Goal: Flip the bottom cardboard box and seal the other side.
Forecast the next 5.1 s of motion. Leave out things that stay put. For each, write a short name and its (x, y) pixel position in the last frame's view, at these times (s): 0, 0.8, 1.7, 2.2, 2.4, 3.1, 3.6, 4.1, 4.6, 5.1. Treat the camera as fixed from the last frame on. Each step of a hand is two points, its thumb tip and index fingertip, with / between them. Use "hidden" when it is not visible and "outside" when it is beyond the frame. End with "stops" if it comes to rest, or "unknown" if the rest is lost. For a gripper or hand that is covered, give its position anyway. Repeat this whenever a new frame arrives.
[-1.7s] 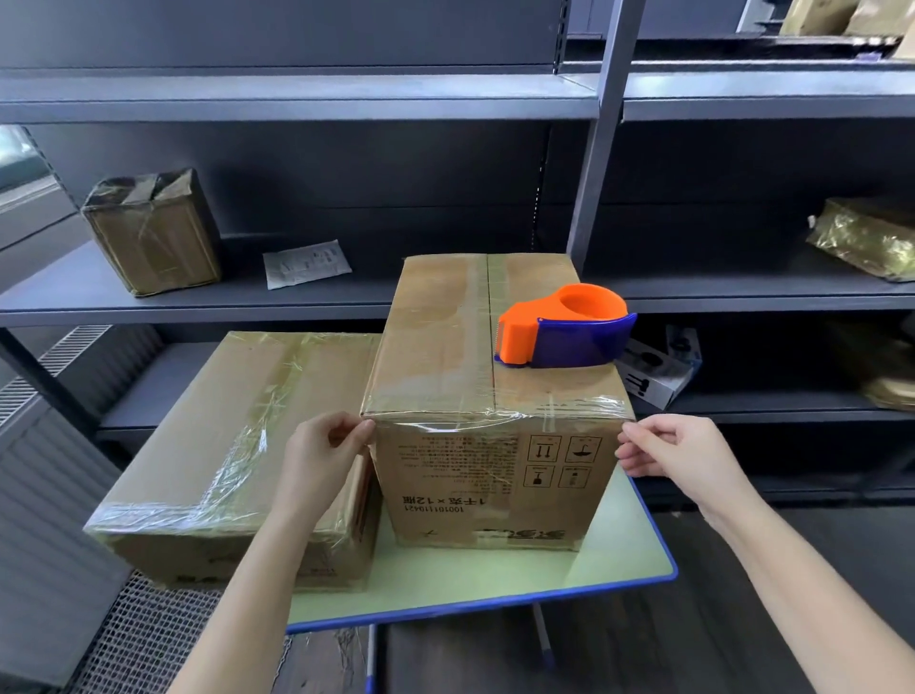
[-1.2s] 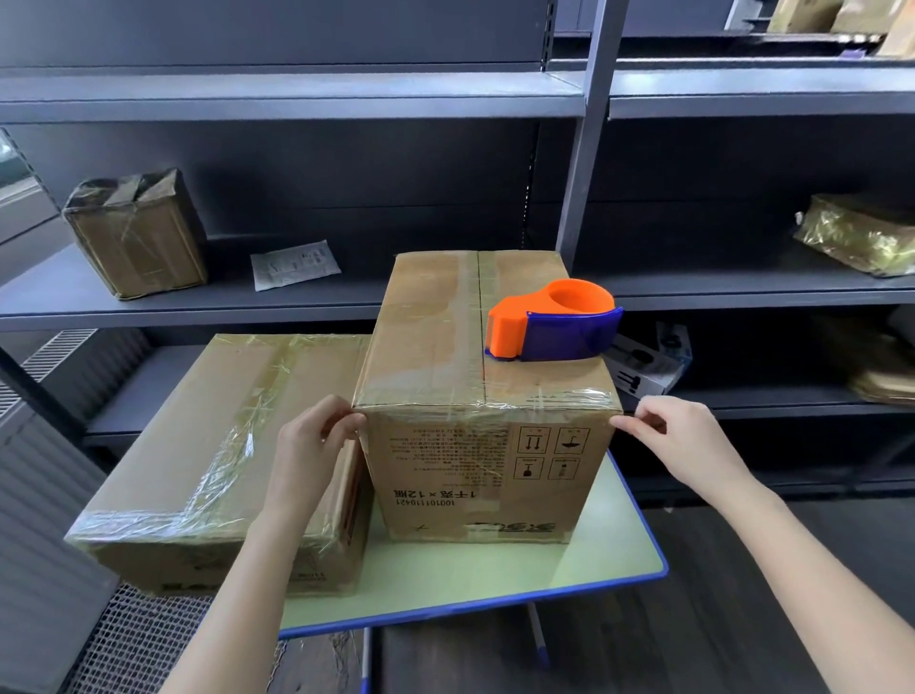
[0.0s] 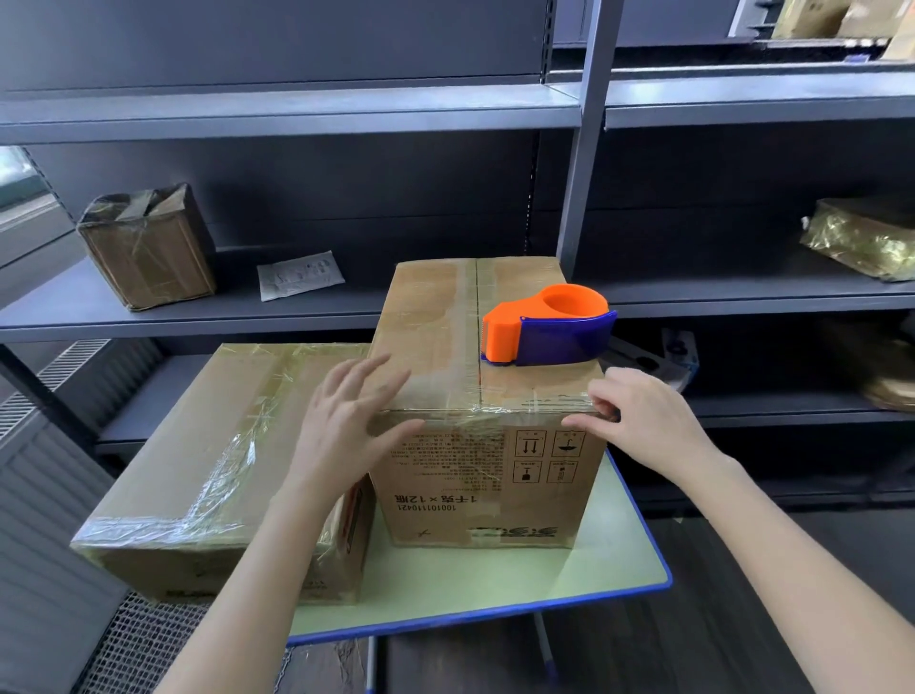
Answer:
tall cardboard box with green stripe: (483, 402) (483, 402) (485, 402) (516, 420) (520, 423) (525, 441) (550, 440) (552, 431) (545, 434) (541, 436)
orange and blue tape dispenser: (548, 326) (548, 326) (548, 326) (595, 331) (600, 330) (628, 328) (593, 296) (568, 288) (545, 279) (545, 280)
left hand: (421, 418)/(404, 371) (515, 421)/(513, 400) (421, 411)/(418, 374) (518, 482)/(517, 464) (447, 401)/(465, 375) (496, 375)/(491, 342) (519, 403)/(504, 379) (473, 399)/(464, 365) (499, 437)/(494, 393) (520, 451)/(512, 398)
right hand: (563, 422)/(616, 419) (523, 415)/(567, 415) (472, 422)/(451, 400) (566, 419)/(549, 417) (469, 457)/(491, 398) (580, 519)/(557, 421) (681, 444)/(635, 397) (550, 438)/(534, 424) (561, 430)/(545, 384) (510, 498)/(500, 402)

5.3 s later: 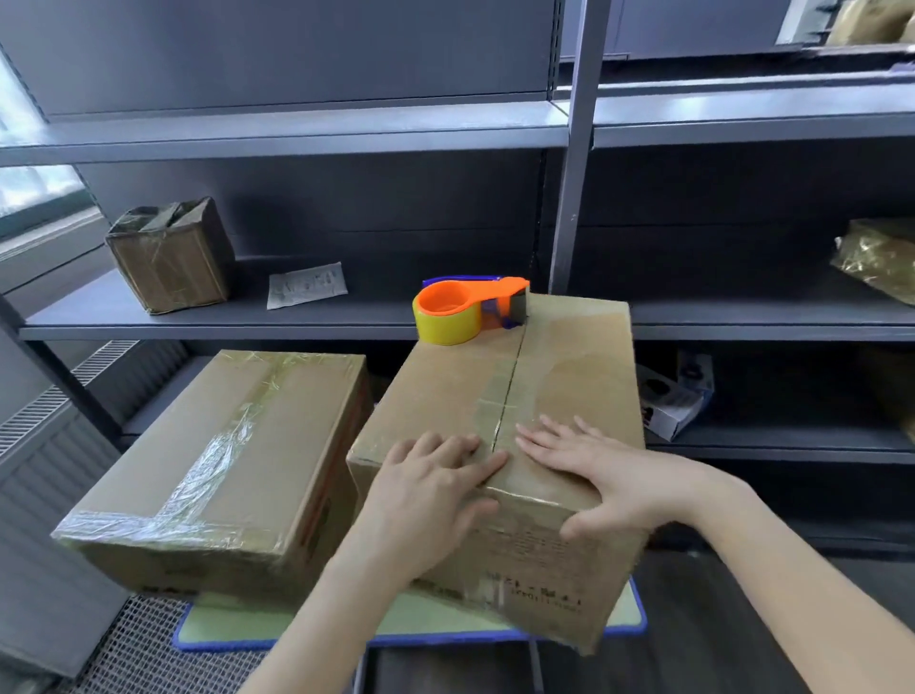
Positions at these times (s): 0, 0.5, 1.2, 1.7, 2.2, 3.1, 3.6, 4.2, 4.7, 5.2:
orange and blue tape dispenser: (469, 306) (453, 300) (489, 303) (516, 369) (514, 367) (478, 448) (469, 448) (564, 442) (553, 438) (541, 442)
left hand: (502, 508)/(510, 459) (473, 341)/(467, 306) (457, 302)/(458, 314) (478, 356)/(489, 364) (445, 356)/(460, 360) (384, 415)/(379, 435) (326, 419)/(320, 439) (344, 427)/(338, 447) (343, 443)/(338, 457) (384, 451)/(374, 477)
right hand: (550, 525)/(508, 428) (557, 470)/(529, 424) (562, 437)/(543, 405) (518, 383)/(500, 312) (512, 388)/(502, 338) (462, 482)/(460, 409) (473, 485)/(435, 420) (557, 437)/(457, 378) (547, 429)/(450, 383) (531, 431)/(456, 376)

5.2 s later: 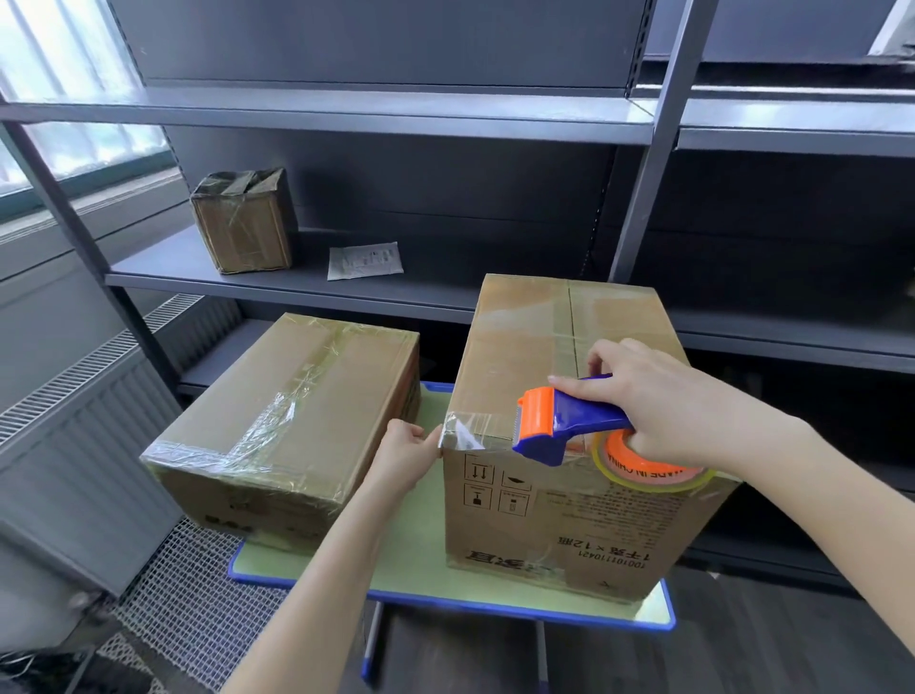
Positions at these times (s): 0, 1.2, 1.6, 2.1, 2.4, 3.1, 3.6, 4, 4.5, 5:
tall cardboard box with green stripe: (575, 432) (556, 428) (550, 429) (550, 425) (553, 425) (530, 417) stops
orange and blue tape dispenser: (603, 429) (563, 412) (662, 411) (680, 427) (682, 431) (770, 446) (782, 463) (848, 475) (781, 501) (723, 338)
left hand: (445, 421)/(431, 444) (453, 435)/(459, 397) (453, 437)/(457, 395) (585, 471)/(552, 413) (577, 462)/(551, 417) (549, 463)/(526, 398) (669, 483)/(649, 434) (657, 482)/(644, 433) (644, 491)/(666, 446) (668, 496)/(677, 451)
right hand: (600, 415)/(534, 354) (564, 378)/(504, 345) (656, 376)/(589, 345) (676, 391)/(615, 352) (679, 393)/(621, 355) (781, 421)/(725, 372) (803, 437)/(743, 388) (877, 448)/(800, 395) (788, 455)/(704, 439) (737, 349)/(732, 296)

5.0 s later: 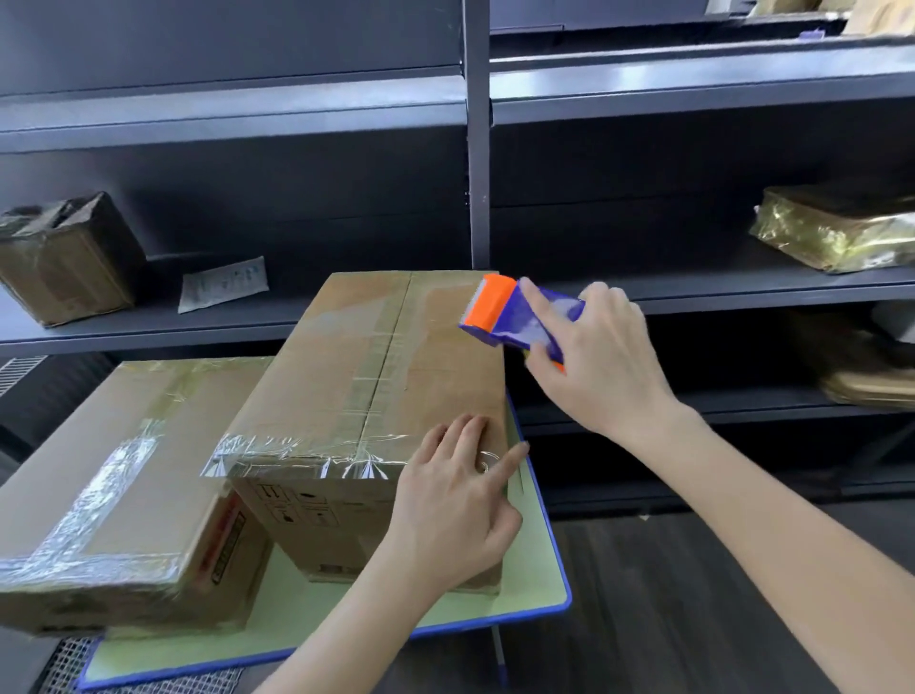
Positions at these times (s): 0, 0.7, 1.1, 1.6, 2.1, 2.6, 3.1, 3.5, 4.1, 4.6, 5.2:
orange and blue tape dispenser: (532, 323) (449, 361) stops
left hand: (497, 502)/(511, 448) (510, 471)/(471, 444) (523, 469)/(478, 439) (494, 493)/(483, 446) (324, 457)/(323, 441) (394, 473)/(412, 438) (457, 486)/(458, 450) (472, 468)/(487, 455) (359, 475)/(366, 424) (274, 469)/(249, 413) (227, 462)/(207, 492)
right hand: (536, 336)/(532, 280) (550, 396)/(530, 393) (513, 459)/(510, 457) (517, 472)/(507, 470) (477, 452)/(512, 483) (495, 474)/(499, 504) (493, 479)/(508, 496) (504, 470)/(506, 510) (385, 457)/(428, 465) (309, 467)/(338, 453) (224, 461)/(235, 451)

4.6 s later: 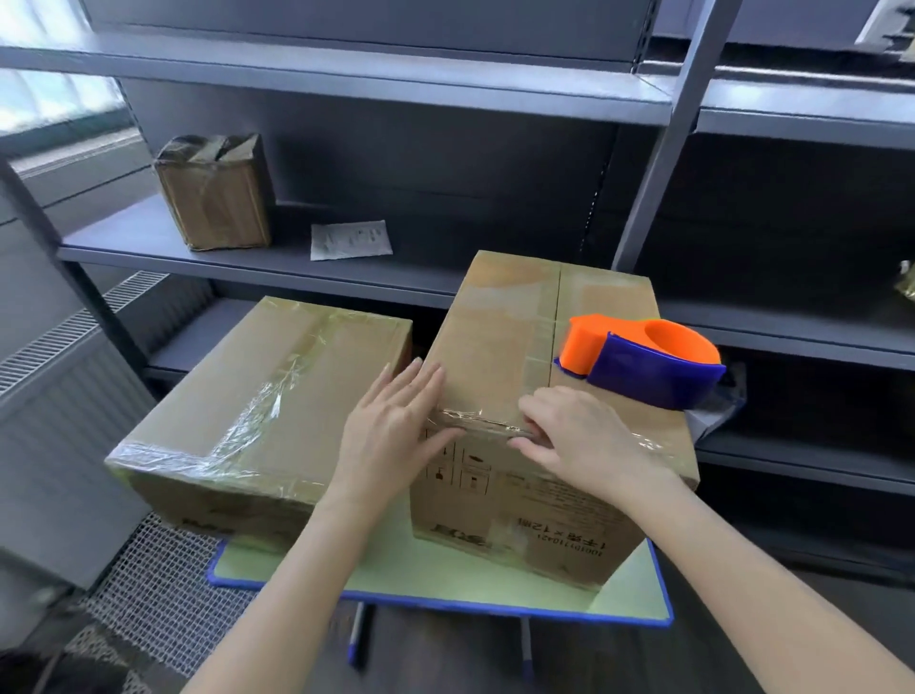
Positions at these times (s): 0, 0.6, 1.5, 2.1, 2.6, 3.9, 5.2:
tall cardboard box with green stripe: (543, 418) (543, 418) (543, 418) (543, 418) (543, 418) (550, 422) (566, 432)
orange and blue tape dispenser: (639, 362) (639, 362) (639, 362) (639, 362) (639, 362) (641, 357) (624, 343)
left hand: (469, 429)/(439, 371) (417, 413)/(395, 436) (392, 412)/(389, 435) (426, 412)/(437, 375) (457, 417)/(464, 382) (612, 446)/(558, 386) (483, 385)/(492, 369)
right hand: (503, 434)/(536, 428) (424, 411)/(439, 404) (414, 424)/(432, 416) (417, 400)/(425, 408) (476, 427)/(507, 414) (651, 383)/(659, 357) (583, 371)/(606, 332)

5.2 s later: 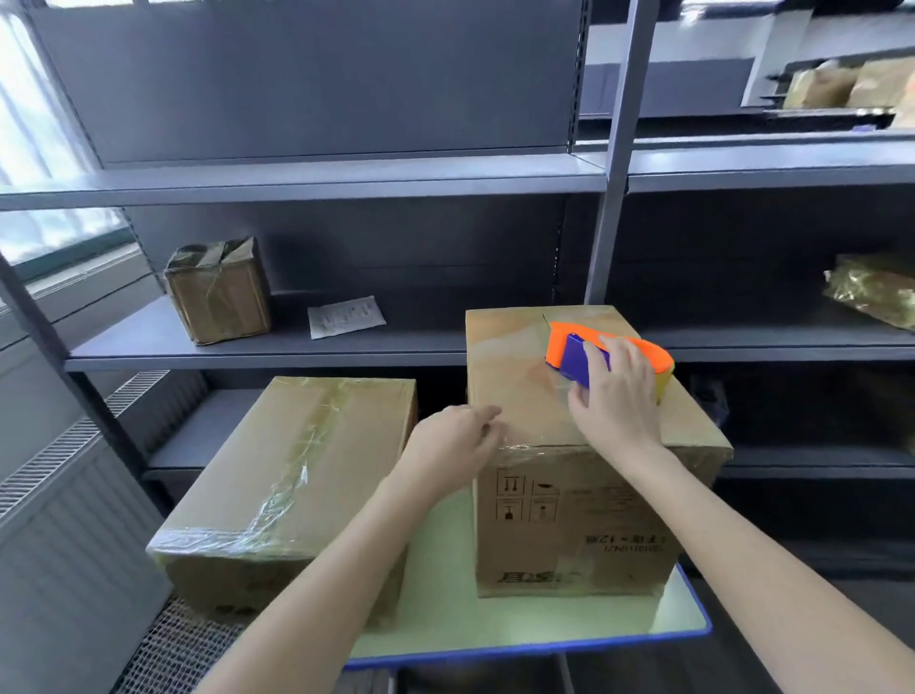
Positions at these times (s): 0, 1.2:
left hand: (499, 413)/(502, 400) (393, 406)/(389, 396)
right hand: (579, 391)/(591, 356) (460, 424)/(453, 405)

